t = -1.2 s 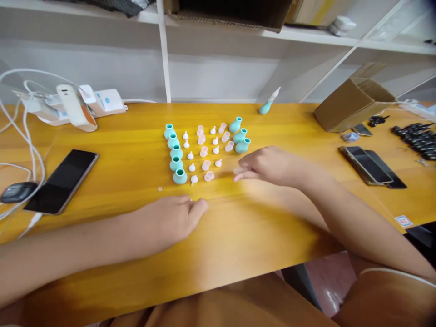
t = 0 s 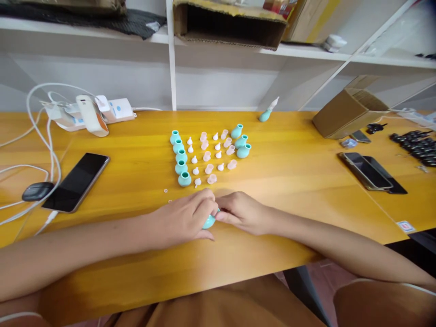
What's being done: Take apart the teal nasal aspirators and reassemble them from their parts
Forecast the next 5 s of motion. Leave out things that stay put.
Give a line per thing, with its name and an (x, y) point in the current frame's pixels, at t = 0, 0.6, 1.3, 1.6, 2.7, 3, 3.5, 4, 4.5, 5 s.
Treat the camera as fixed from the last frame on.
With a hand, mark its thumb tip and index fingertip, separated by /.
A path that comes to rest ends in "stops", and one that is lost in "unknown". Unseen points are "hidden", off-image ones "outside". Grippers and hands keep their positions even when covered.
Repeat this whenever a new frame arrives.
teal aspirator bulb: (209, 221) (246, 164) stops
teal aspirator bulb: (265, 115) (265, 115) (262, 112) (260, 111) hidden hidden hidden hidden (199, 211) (199, 216)
white nozzle tip: (276, 101) (276, 101) hidden hidden hidden hidden (210, 212) (208, 213) (210, 216) (209, 219)
clear plastic chamber: (271, 107) (271, 107) (271, 102) (271, 99) (207, 213) (209, 218) (197, 219) (200, 213) (200, 215) (199, 222)
left hand: (212, 237)/(211, 217) (210, 218)/(208, 224) (209, 220)/(203, 227) (203, 208)/(204, 214) (204, 216)/(192, 217) (206, 222)/(194, 222) (184, 215)/(182, 221) (197, 220)/(187, 213) (205, 215)/(196, 213) (203, 224)/(201, 220)
right hand: (213, 219)/(217, 219) (242, 161)/(260, 166) unknown

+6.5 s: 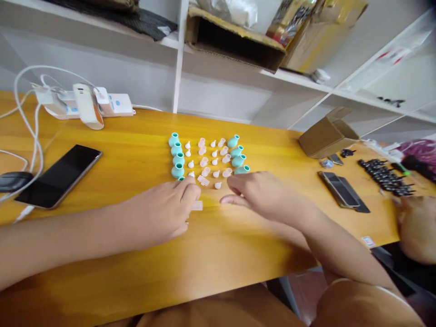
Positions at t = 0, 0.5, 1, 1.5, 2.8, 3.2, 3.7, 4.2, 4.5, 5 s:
teal aspirator bulb: (196, 226) (204, 227) hidden hidden hidden hidden (201, 231) (243, 196) (248, 182) (244, 183)
clear plastic chamber: (197, 206) (228, 234) (228, 184) stops
left hand: (178, 212)/(188, 210) (211, 236)/(209, 223) (205, 248)/(203, 256) (208, 249)/(201, 254) (209, 251)/(201, 257) (205, 237)/(204, 243) (210, 238)/(210, 221) (199, 234)/(206, 232) (197, 246)/(196, 249) (201, 241)/(195, 249)
right hand: (215, 203)/(233, 195) (219, 248)/(229, 242) (228, 199)/(246, 192) (223, 179)/(233, 172) (205, 189)/(202, 187) (206, 187)/(202, 183) (203, 249)/(212, 227) (243, 199)/(262, 203) (243, 179)/(265, 186) (239, 178)/(256, 186)

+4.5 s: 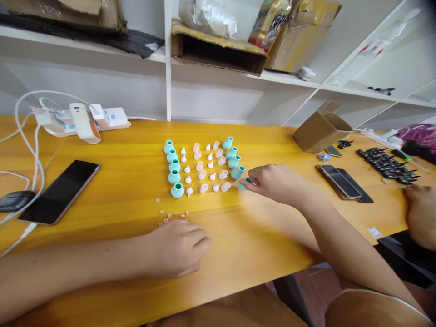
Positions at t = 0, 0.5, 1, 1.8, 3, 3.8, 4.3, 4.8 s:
white nozzle tip: (216, 188) (216, 188) (216, 188) (216, 188) (216, 188) (216, 188) (215, 189) (212, 198)
left hand: (198, 251)/(196, 254) (201, 245)/(196, 254) (184, 215)/(190, 221) (149, 186)/(150, 184) (152, 196)/(155, 192) (147, 207)/(158, 202) (154, 204)/(157, 203) (157, 206)/(158, 204)
right hand: (239, 180)/(261, 186) (235, 180)/(254, 186) (237, 182)/(252, 187) unknown

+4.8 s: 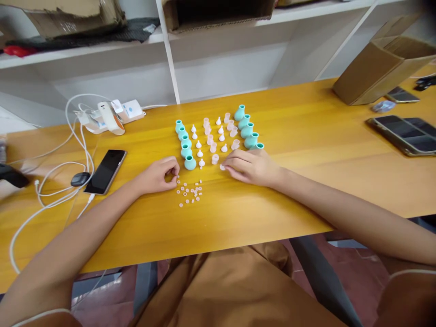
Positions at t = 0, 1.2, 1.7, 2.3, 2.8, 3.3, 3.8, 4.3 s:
white nozzle tip: (223, 167) (211, 171) (213, 176) (212, 178) (213, 179) (210, 183) (212, 184) (213, 186)
small translucent ring: (178, 179) (200, 182) (204, 184) (207, 182) (208, 182) hidden hidden hidden
left hand: (174, 178)/(175, 176) (196, 183)/(190, 185) (197, 183)/(195, 180) (200, 184)/(198, 183) (201, 184)/(199, 182) (206, 190)/(201, 189) stops
right hand: (226, 168)/(224, 166) (212, 170)/(212, 168) (213, 172)/(211, 172) (212, 177)/(212, 174) (212, 176)/(212, 175) (212, 182)/(212, 179) stops

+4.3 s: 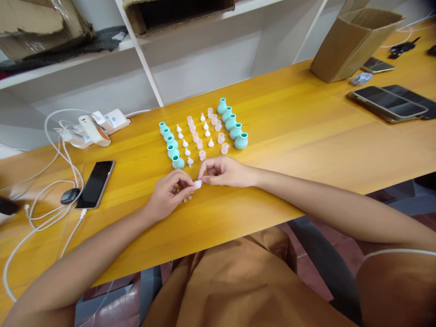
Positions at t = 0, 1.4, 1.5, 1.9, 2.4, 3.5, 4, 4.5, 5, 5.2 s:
white nozzle tip: (198, 183) (202, 188) (203, 187) (215, 182) (215, 182) (215, 182) (215, 182) hidden hidden hidden
clear plastic chamber: (225, 149) (225, 149) (225, 149) (225, 149) (224, 150) (220, 162) (213, 171) (201, 184) stops
left hand: (197, 188)/(193, 187) (198, 191)/(194, 189) (197, 189)/(194, 188) (183, 183)/(188, 183) (182, 186)/(187, 183) (187, 186)/(190, 186) (192, 187)/(191, 188) (195, 193)/(192, 191) stops
right hand: (200, 183)/(201, 180) (209, 185)/(205, 184) (210, 185)/(206, 183) (222, 157)/(216, 159) (224, 151)/(222, 150) (223, 169)/(219, 165) (211, 184)/(210, 172) (203, 195)/(201, 184) stops

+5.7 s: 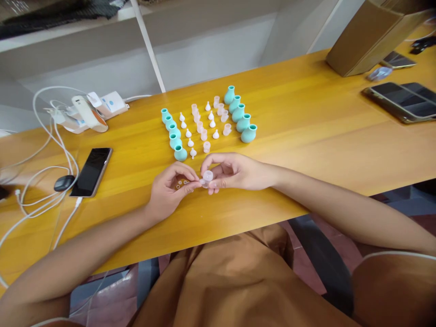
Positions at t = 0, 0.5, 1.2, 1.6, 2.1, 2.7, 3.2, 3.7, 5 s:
white nozzle tip: hidden hidden hidden hidden hidden (222, 174) (214, 171) (209, 173) (206, 178)
clear plastic chamber: (207, 177) (210, 181) (211, 185) (211, 187) (206, 182) (194, 177) (195, 176) (193, 177) (195, 179)
left hand: (201, 185)/(192, 182) (205, 190)/(195, 185) (206, 192)/(198, 187) (207, 193)/(197, 188) (206, 195)/(199, 183) (194, 182)/(200, 172) (195, 179)/(200, 171) (199, 179)/(192, 173) (202, 182)/(198, 179)
right hand: (209, 189)/(205, 177) (211, 192)/(205, 181) (212, 192)/(206, 188) (213, 193)/(206, 190) (206, 196)/(202, 181) (229, 168)/(219, 175) (215, 178)/(217, 174) (213, 179)/(212, 176) (213, 179)/(220, 179)

